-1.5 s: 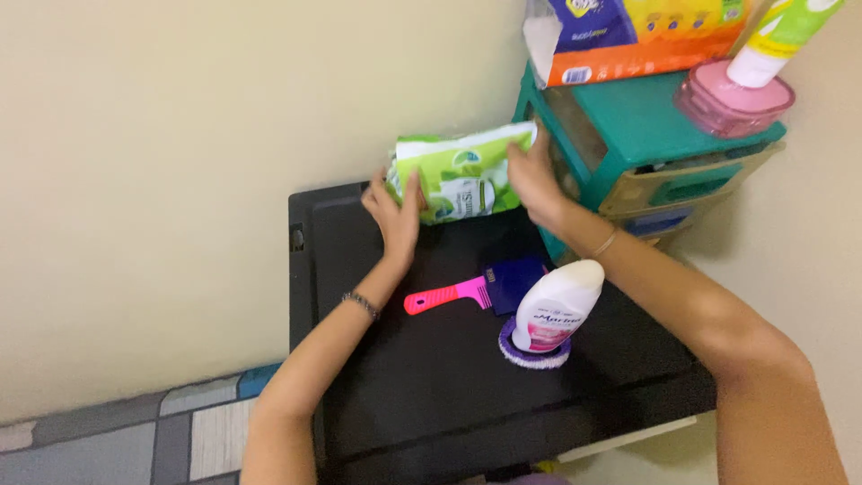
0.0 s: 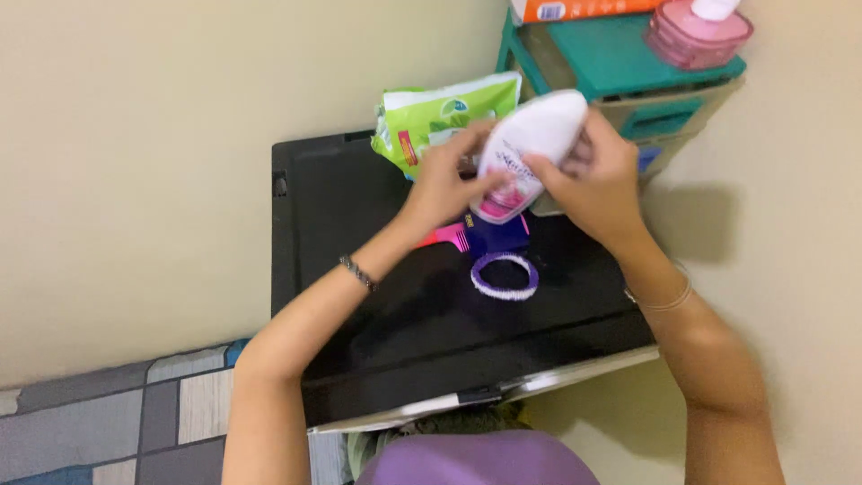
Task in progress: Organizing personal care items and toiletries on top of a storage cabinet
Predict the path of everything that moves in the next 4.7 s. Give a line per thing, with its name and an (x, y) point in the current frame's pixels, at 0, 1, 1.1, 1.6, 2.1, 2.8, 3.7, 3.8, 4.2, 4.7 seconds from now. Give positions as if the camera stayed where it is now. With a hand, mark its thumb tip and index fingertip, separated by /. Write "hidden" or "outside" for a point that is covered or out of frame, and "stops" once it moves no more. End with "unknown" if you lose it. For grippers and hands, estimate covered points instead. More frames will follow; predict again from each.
white and pink lotion bottle: (525, 155) (486, 94) (488, 95) (490, 93) (525, 81) stops
purple and white hair tie: (504, 276) (504, 276) (504, 276) (504, 276) (504, 276) (554, 219) (552, 66) (554, 72) (580, 79) (580, 79)
pink comb: (451, 234) (451, 234) (451, 234) (451, 234) (451, 234) (451, 234) (451, 234) (451, 234) (468, 165) (451, 176)
dark blue compact case: (496, 234) (496, 234) (496, 234) (496, 234) (496, 234) (496, 234) (496, 234) (496, 234) (537, 167) (549, 196)
left hand: (507, 183)/(501, 136) (501, 141)/(455, 111) (501, 143)/(455, 111) (499, 145)/(455, 105) (475, 197)/(458, 170) (489, 201)/(484, 186) (487, 39)/(475, 24) (485, 44)/(472, 36) (475, 182)/(467, 159) (445, 192)/(441, 174)
right hand: (527, 158)/(547, 117) (496, 128)/(504, 113) (496, 129)/(503, 116) (500, 135)/(505, 130) (515, 208)/(517, 175) (530, 197)/(528, 180) (552, 44)/(549, 43) (557, 53)/(554, 53) (530, 192)/(526, 158) (541, 219)/(530, 180)

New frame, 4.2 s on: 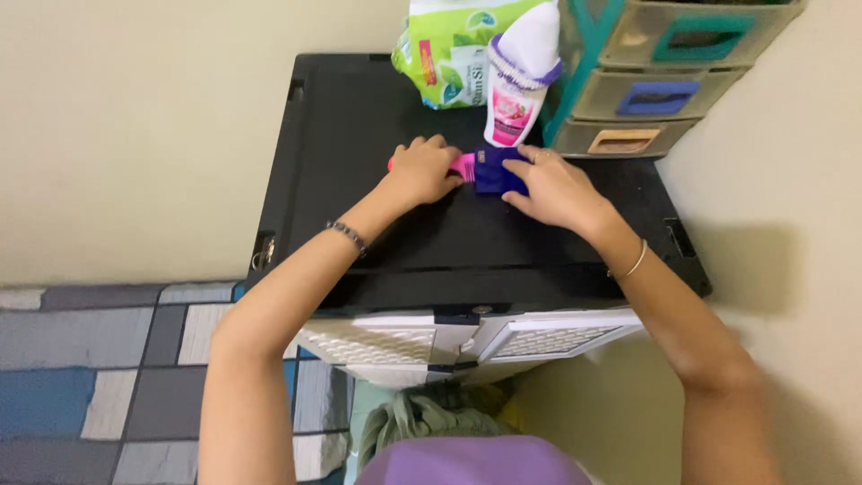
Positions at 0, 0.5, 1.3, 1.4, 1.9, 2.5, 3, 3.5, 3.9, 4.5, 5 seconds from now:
white and pink lotion bottle: (520, 77) (520, 77) (520, 77) (520, 77) (520, 77) (520, 77) (520, 77) (542, 101) (529, 107) (532, 95) (541, 108)
pink comb: (461, 166) (442, 175) (375, 156) (375, 157) (391, 142) (408, 154) (412, 148) (411, 149) (411, 149) (411, 149) (425, 157)
dark blue compact case: (497, 171) (497, 200) (435, 163) stops
left hand: (460, 182)/(455, 159) (429, 189)/(428, 171) (360, 169)/(359, 152) (362, 168)/(362, 151) (378, 148)/(381, 130) (395, 159)/(395, 144) (421, 177)/(419, 145) (510, 161)/(503, 116) (516, 159)/(496, 113) (490, 157)/(474, 105) (431, 192)/(417, 148)
right hand: (508, 198)/(508, 164) (512, 225)/(507, 185) (440, 182)/(446, 154) (450, 175)/(451, 155) (472, 163)/(474, 151) (440, 176)/(432, 164) (449, 170)/(439, 155) (526, 184)/(537, 184) (523, 173)/(534, 171) (505, 172)/(516, 171) (462, 185)/(458, 159)

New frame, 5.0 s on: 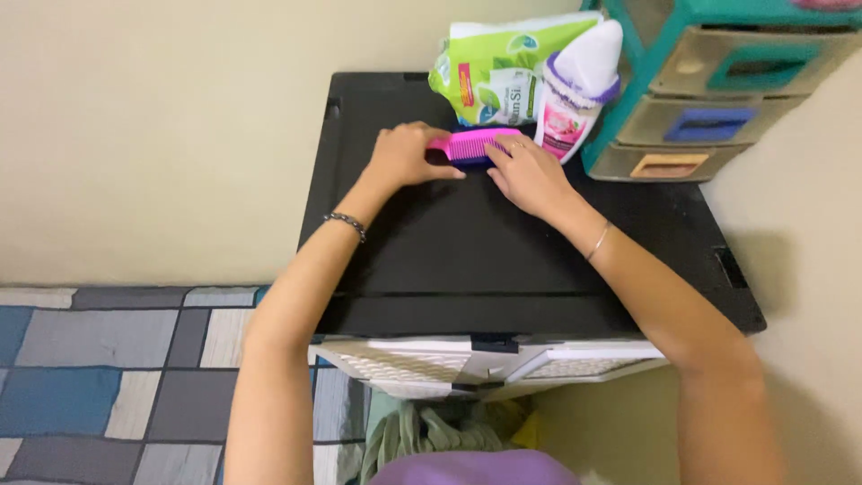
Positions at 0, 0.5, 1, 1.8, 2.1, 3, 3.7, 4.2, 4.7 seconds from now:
pink comb: (458, 144) (461, 139) (468, 145) (455, 114) stops
white wide-tooth comb: hidden hidden hidden hidden (382, 410) (382, 410) (382, 410) (390, 414) (371, 470)
left hand: (458, 181)/(444, 137) (461, 169)/(448, 135) (469, 173)/(466, 147) (439, 273)/(425, 244) (417, 480)/(411, 458) outside outside outside outside
right hand: (491, 175)/(487, 147) (497, 173)/(491, 150) (507, 175)/(499, 153) (471, 212)/(460, 204) (394, 442)/(391, 435) outside (413, 452)/(415, 443) (399, 424)/(396, 412) outside/(402, 483)

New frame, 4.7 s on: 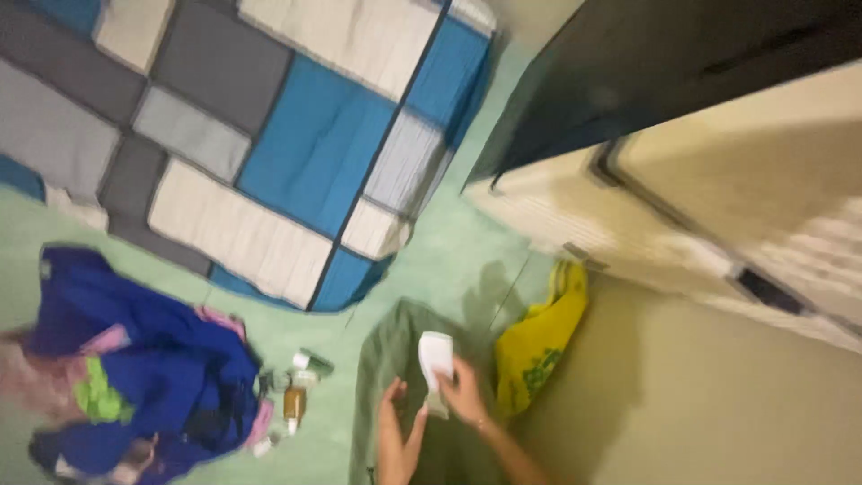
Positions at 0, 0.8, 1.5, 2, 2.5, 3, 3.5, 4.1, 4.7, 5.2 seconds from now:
white wide-tooth comb: (436, 366) outside hidden hidden hidden hidden hidden hidden hidden hidden
left hand: (422, 410)/(401, 385) (500, 386)/(483, 344) unknown
right hand: (436, 375)/(437, 363) outside/(626, 476) unknown

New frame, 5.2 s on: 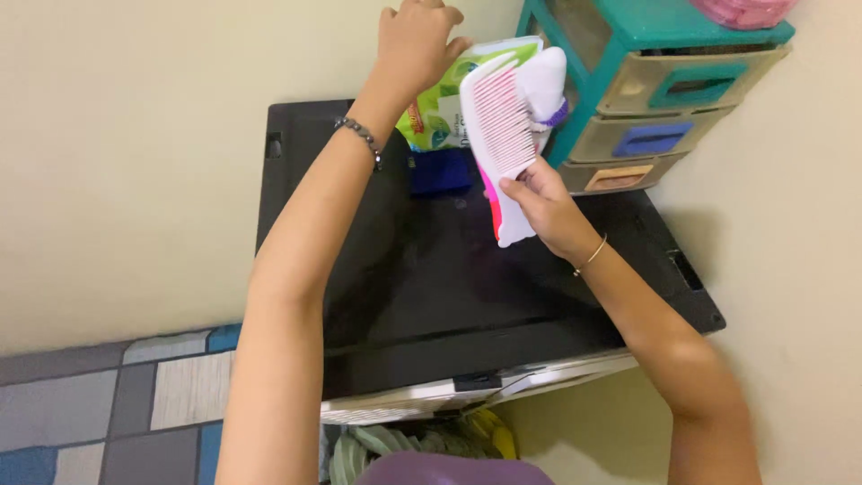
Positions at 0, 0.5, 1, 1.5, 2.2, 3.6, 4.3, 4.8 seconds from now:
pink comb: (489, 182) (513, 218) (538, 215) (545, 213) (543, 213) (555, 182) (558, 206) hidden
white wide-tooth comb: (504, 148) (522, 223) (547, 219) (554, 221) (554, 219) (561, 192) (590, 217) hidden
right hand: (505, 185)/(497, 161) (544, 222)/(536, 206) (566, 221)/(562, 205) (594, 223)/(593, 213) (579, 227)/(576, 207) (565, 217)/(566, 199) (547, 336)/(557, 325) outside

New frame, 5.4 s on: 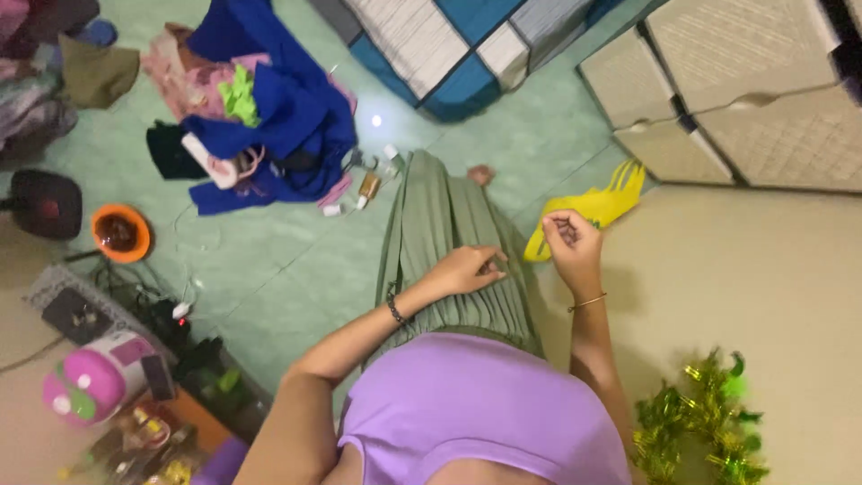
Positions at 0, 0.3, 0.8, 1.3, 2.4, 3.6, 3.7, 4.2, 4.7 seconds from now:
green bottle with white cap: (395, 159) (395, 159) (395, 159) (395, 159) (412, 202) (353, 183) (345, 179) (338, 176) (350, 184)
amber pump bottle: (368, 189) (368, 189) (368, 189) (368, 189) (378, 212) (370, 205) (368, 204) (366, 199) (375, 210)
left hand: (501, 273)/(500, 257) (445, 300)/(446, 283) (342, 278)/(346, 264) (361, 245)/(361, 237) (382, 224)/(373, 208) (353, 181)/(355, 180) (348, 178)/(351, 180) (345, 177)/(346, 178) (357, 186)/(357, 183)
right hand: (543, 221)/(543, 221) (477, 252)/(477, 252) (374, 247)/(374, 248) (363, 230)/(362, 231) (404, 202)/(416, 197) (365, 210)/(398, 199) (365, 210)/(396, 201) (368, 212)/(381, 205) (378, 206)/(375, 193)

